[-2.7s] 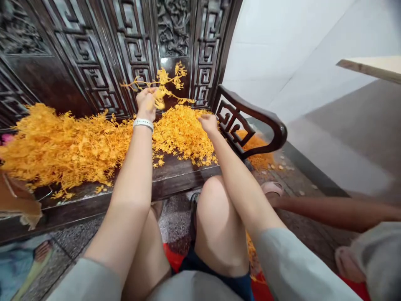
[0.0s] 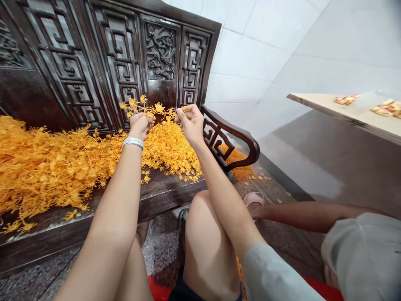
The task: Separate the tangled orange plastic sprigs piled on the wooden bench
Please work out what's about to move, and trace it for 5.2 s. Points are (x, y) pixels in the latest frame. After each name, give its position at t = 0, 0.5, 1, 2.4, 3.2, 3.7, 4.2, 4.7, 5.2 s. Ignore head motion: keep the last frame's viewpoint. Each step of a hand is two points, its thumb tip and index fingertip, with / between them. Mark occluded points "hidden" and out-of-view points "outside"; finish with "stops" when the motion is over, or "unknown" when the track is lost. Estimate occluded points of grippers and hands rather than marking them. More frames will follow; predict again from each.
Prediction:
orange plastic sprig: (154, 110) (136, 113) (149, 107) (153, 106) (165, 113) (159, 112) (146, 107) (160, 115) (152, 112)
left hand: (152, 121)/(148, 116) (146, 121)/(142, 119) (163, 120)/(158, 119) (153, 115)/(152, 117) (165, 124)/(162, 126) (155, 114)/(151, 121) (151, 115)/(149, 120) (160, 123)/(157, 126) (154, 120)/(153, 124)
right hand: (177, 106)/(179, 112) (170, 132)/(169, 135) (163, 123)/(165, 129) (183, 138)/(184, 138) (173, 125)/(173, 127) (181, 125)/(181, 130) unknown

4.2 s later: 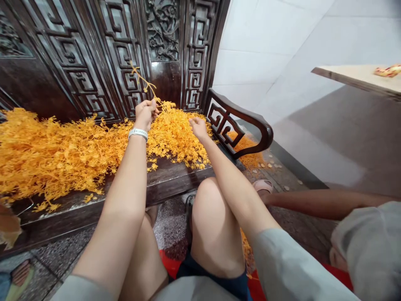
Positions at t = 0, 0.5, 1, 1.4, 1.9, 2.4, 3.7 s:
orange plastic sprig: (150, 92) (166, 101) (158, 98) (169, 97) (162, 100) (175, 101) (153, 90)
left hand: (156, 101)/(154, 106) (166, 110)/(164, 113) (159, 106)/(159, 111) (161, 110)/(158, 111) (158, 105)/(158, 109) (170, 111)/(168, 115) (154, 92)/(154, 103)

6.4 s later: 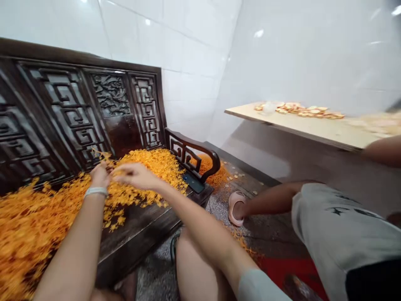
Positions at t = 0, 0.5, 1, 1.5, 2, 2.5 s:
orange plastic sprig: (105, 160) (110, 147) (122, 147) (103, 147) (88, 157) (107, 146)
left hand: (109, 158)/(112, 160) (113, 150)/(113, 154) (124, 155)/(121, 158) (113, 159)/(111, 158) (95, 156)/(98, 158) (110, 149)/(108, 151)
right hand: (115, 182)/(116, 178) (135, 176)/(140, 167) (141, 161)/(140, 171) (146, 160)/(149, 164) (126, 160)/(130, 166) (143, 156)/(144, 158)

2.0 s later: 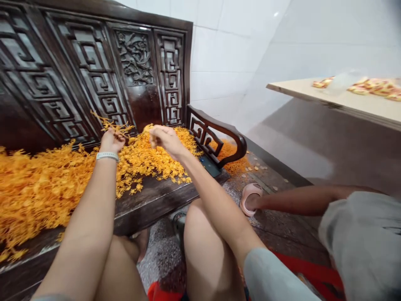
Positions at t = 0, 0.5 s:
orange plastic sprig: (113, 126) (129, 117)
left hand: (118, 126)/(121, 129) (132, 120)/(130, 122)
right hand: (147, 132)/(150, 138) (162, 131)/(164, 133)

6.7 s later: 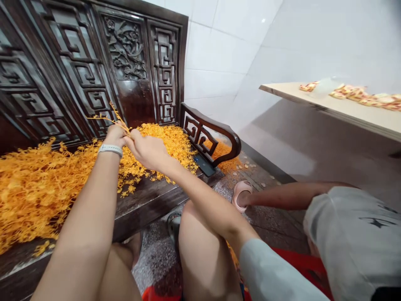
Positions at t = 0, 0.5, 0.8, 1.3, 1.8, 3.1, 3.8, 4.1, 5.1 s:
orange plastic sprig: (115, 121) (101, 116) (92, 112) (111, 100) (169, 111) (252, 216) (239, 211) (228, 217) hidden
right hand: (123, 140)/(131, 143) (88, 204)/(117, 203) (144, 133)/(149, 143) (139, 131)/(141, 134) (167, 119)/(165, 120) (235, 217)/(233, 226) (233, 216)/(235, 220) (232, 222)/(234, 224) (214, 234)/(214, 238)

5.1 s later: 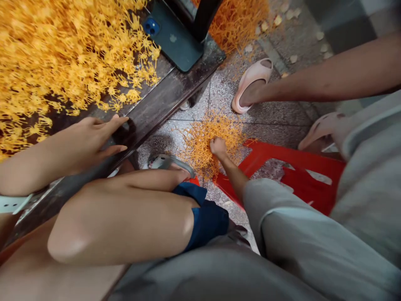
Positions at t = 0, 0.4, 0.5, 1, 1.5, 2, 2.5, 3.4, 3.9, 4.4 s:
left hand: (121, 145)/(127, 118) (124, 143)/(123, 111) (124, 143)/(123, 112) (129, 135)/(123, 102) (50, 117)/(59, 111) outside outside outside unknown
right hand: (213, 139)/(213, 142) (214, 141)/(212, 143) (214, 140)/(213, 143) (213, 138)/(213, 143) (211, 137)/(215, 142) (175, 131)/(178, 130) outside unknown

